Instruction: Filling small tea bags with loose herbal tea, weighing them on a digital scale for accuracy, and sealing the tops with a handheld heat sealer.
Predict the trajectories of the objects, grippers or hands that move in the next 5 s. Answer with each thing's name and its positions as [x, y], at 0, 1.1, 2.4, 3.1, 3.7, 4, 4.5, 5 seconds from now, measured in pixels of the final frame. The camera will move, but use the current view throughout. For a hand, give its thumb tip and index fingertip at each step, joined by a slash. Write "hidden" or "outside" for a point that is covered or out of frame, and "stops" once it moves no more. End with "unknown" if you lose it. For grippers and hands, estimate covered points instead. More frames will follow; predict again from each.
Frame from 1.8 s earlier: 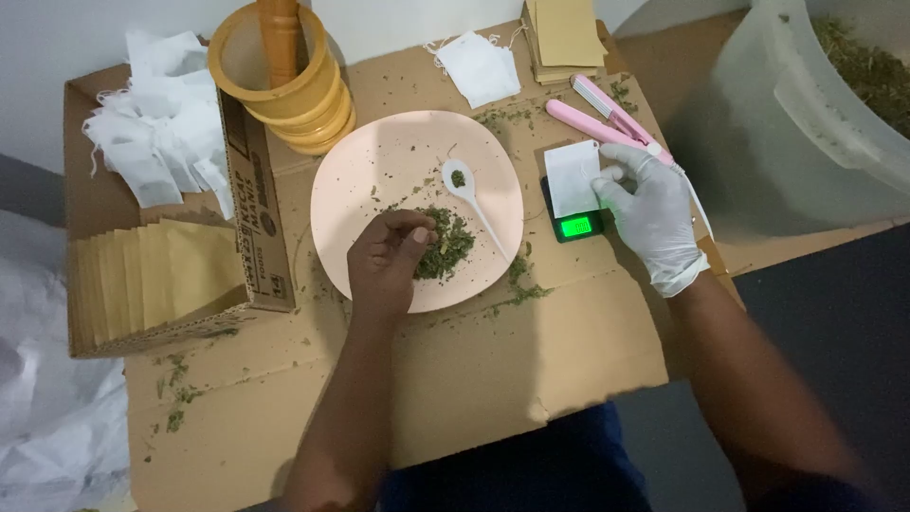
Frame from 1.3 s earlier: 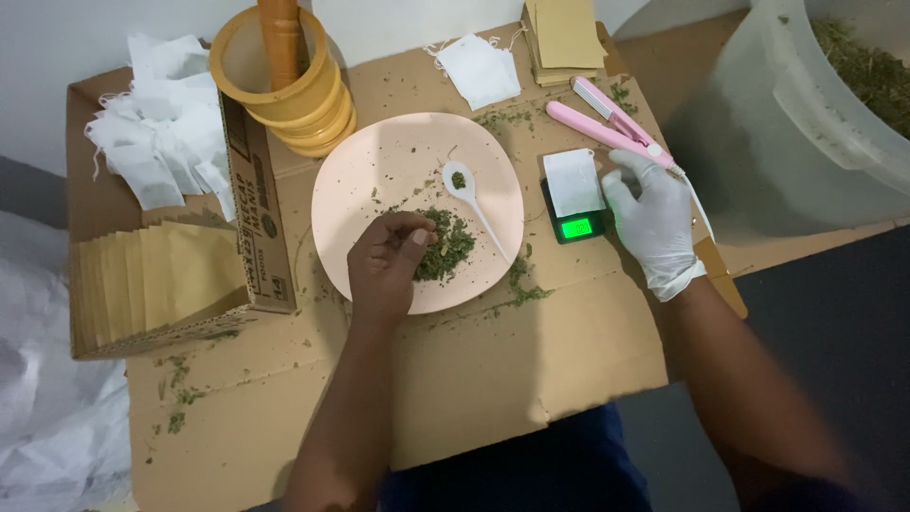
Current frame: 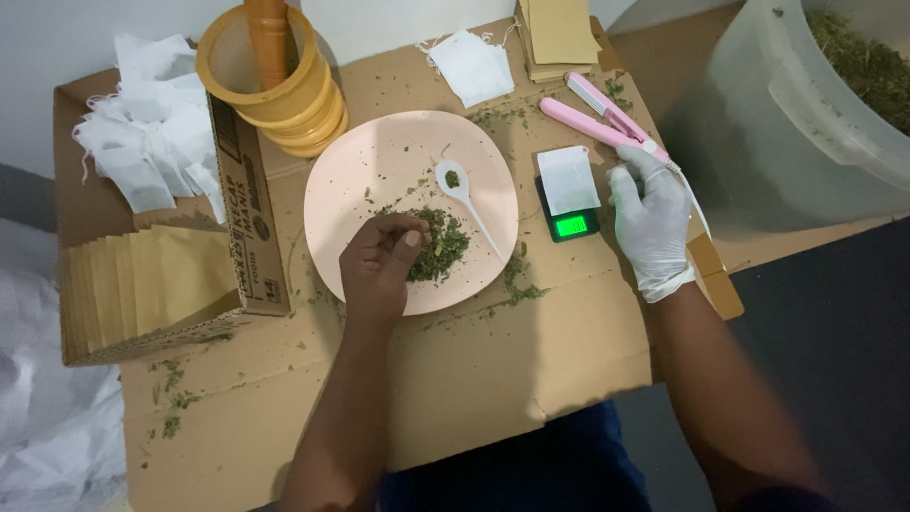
filled white tea bag: [567, 181] [567, 181] [543, 181] [407, 221] [399, 219] [405, 221] [417, 232] [427, 247]
pink handheld heat sealer: [609, 127] [609, 127] [609, 127] [609, 127] [588, 117] [595, 90] [460, 210] [435, 221]
left hand: [410, 233]/[415, 222] [408, 234]/[412, 223] [422, 238]/[424, 224] [392, 225]/[401, 223] [386, 223]/[392, 211] [390, 226]/[396, 215] [401, 226]/[407, 225] [409, 228]/[413, 220]
right hand: [620, 171]/[619, 146] [621, 171]/[620, 148] [546, 160]/[545, 156] [506, 118]/[499, 94] [598, 137]/[609, 123] [606, 121]/[601, 82] [473, 239]/[465, 166] [452, 246]/[437, 187]

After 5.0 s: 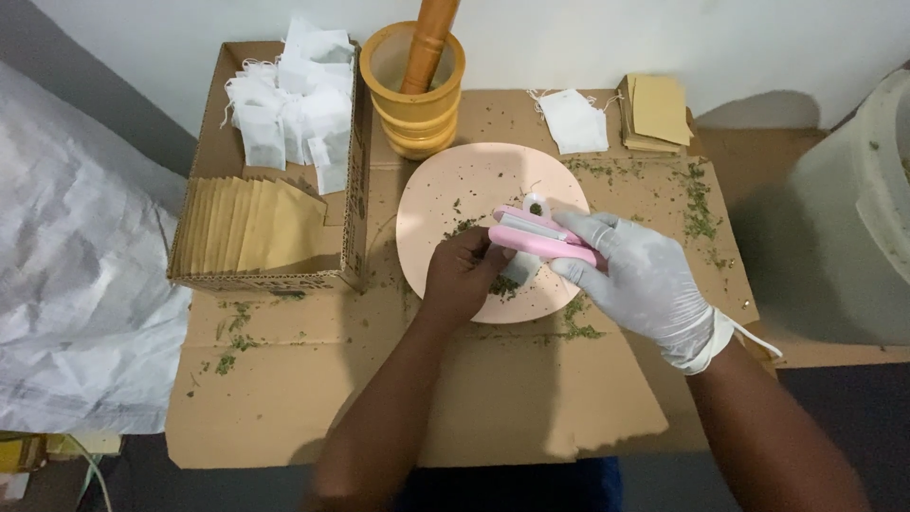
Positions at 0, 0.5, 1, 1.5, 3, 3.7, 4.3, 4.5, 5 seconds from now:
right hand: [555, 265]/[556, 211] [555, 262]/[555, 216] [556, 261]/[556, 219] [556, 260]/[559, 225] [559, 255]/[560, 227] [559, 254]/[563, 222] [559, 254]/[562, 223] [564, 246]/[566, 215] [560, 253]/[564, 214]

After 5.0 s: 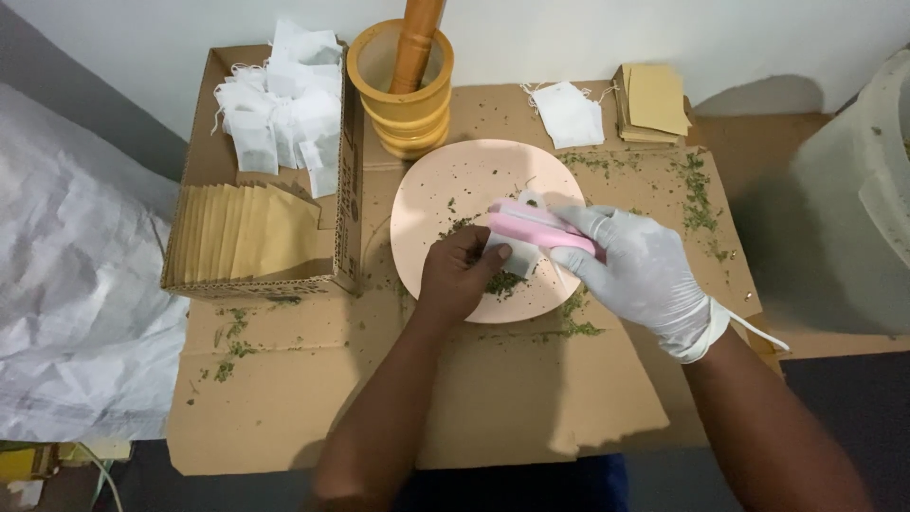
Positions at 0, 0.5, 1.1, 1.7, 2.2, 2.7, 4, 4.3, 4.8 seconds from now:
filled white tea bag: [516, 253] [485, 222] [443, 300] [449, 312] stops
pink handheld heat sealer: [546, 230] [674, 175] [679, 192] [689, 192] [696, 185] [708, 213] stops
brown paper envelope: hidden hidden hidden hidden hidden [665, 86] [605, 123] [551, 144] [509, 181]
left hand: [505, 244]/[503, 251] [475, 232]/[479, 231] [437, 317]/[439, 322] [443, 323]/[438, 310] [439, 326]/[433, 306] [430, 320]/[428, 313] [544, 155]/[551, 120] [553, 150]/[545, 116] [501, 159]/[513, 139]
right hand: [553, 251]/[556, 211] [668, 196]/[677, 186] [667, 201]/[689, 209] [649, 197]/[696, 219] [655, 189]/[701, 208] [668, 138]/[659, 111] [609, 135]/[605, 123] [558, 154]/[566, 138] [525, 179]/[519, 160]

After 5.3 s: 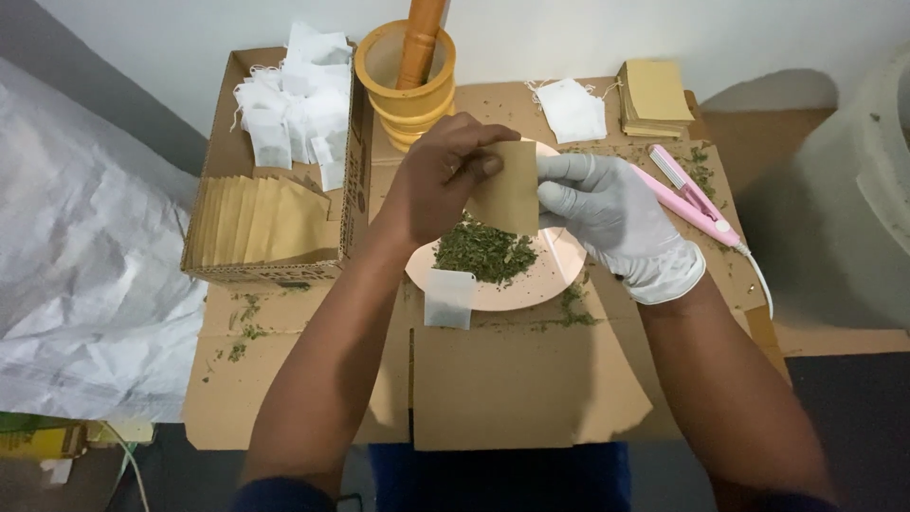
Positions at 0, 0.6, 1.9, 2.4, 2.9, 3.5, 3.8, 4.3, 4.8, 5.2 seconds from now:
brown paper envelope: [505, 185] [514, 196] [509, 174] [503, 169] [503, 160] [490, 159] [495, 163] [487, 168] [487, 180] [485, 171]
left hand: [498, 158]/[508, 140] [508, 169]/[521, 153] [472, 184]/[464, 122] [483, 180]/[456, 111] [472, 171]/[455, 108] [460, 164]/[459, 119] [462, 166]/[466, 135] [442, 163]/[453, 146] [449, 165]/[466, 154] [446, 159]/[462, 148]
right hand: [529, 189]/[519, 167] [529, 195]/[526, 165] [544, 192]/[551, 138] [557, 179]/[555, 155] [539, 180]/[546, 161] [522, 191]/[521, 146] [529, 160]/[539, 147] [520, 163]/[535, 171] [513, 182]/[530, 183] [514, 185]/[521, 177]

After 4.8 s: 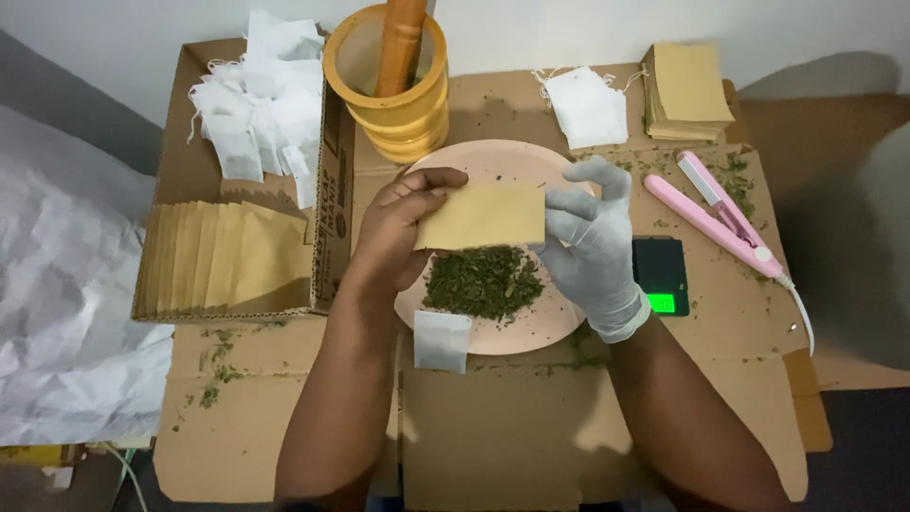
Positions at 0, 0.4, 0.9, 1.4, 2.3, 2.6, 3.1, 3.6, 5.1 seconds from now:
brown paper envelope: [482, 216] [479, 208] [481, 217] [483, 213] [450, 210] [442, 217] [453, 220] [449, 219] [471, 264]
left hand: [437, 194]/[458, 179] [433, 189]/[452, 175] [438, 193]/[459, 182] [439, 188]/[464, 180] [441, 190]/[417, 137] [402, 181]/[401, 143] [435, 187]/[412, 143] [439, 193]/[404, 139] [449, 302]/[496, 205]
right hand: [513, 222]/[534, 224] [515, 227]/[523, 219] [501, 232]/[514, 226] [509, 231]/[512, 216] [484, 243]/[472, 231] [479, 248]/[469, 239] [479, 245]/[467, 224] [473, 239]/[463, 209] [513, 260]/[522, 281]

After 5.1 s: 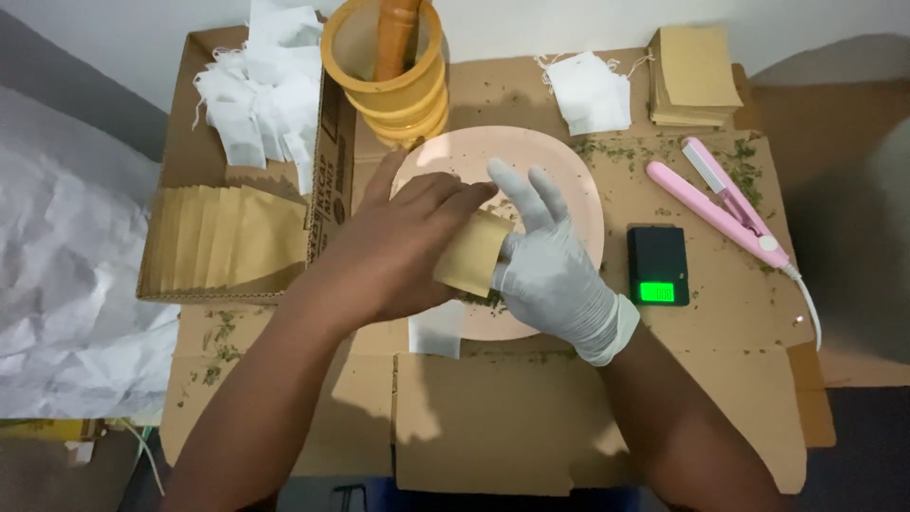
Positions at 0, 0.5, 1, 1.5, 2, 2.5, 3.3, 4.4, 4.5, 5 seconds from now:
filled white tea bag: [435, 329] [435, 329] [435, 329] [427, 333] [533, 245] [521, 242] [499, 241] [498, 254] stops
brown paper envelope: [469, 250] [400, 243] [357, 296] [372, 313] [457, 250] [468, 249] [464, 258] stops
left hand: [447, 288]/[494, 190] [413, 269]/[409, 212] [384, 328]/[363, 255] [391, 349]/[375, 269] [471, 295]/[447, 208] [477, 291]/[458, 205] [491, 299]/[462, 212] [490, 304]/[461, 208] [490, 301]/[462, 208] [478, 297]/[460, 209]
right hand: [511, 247]/[521, 268] [503, 240]/[474, 231] [446, 319]/[419, 271] [444, 318]/[412, 281] [558, 245]/[578, 186] [535, 245]/[540, 190] [515, 242]/[520, 185] [515, 263]/[537, 204] stops

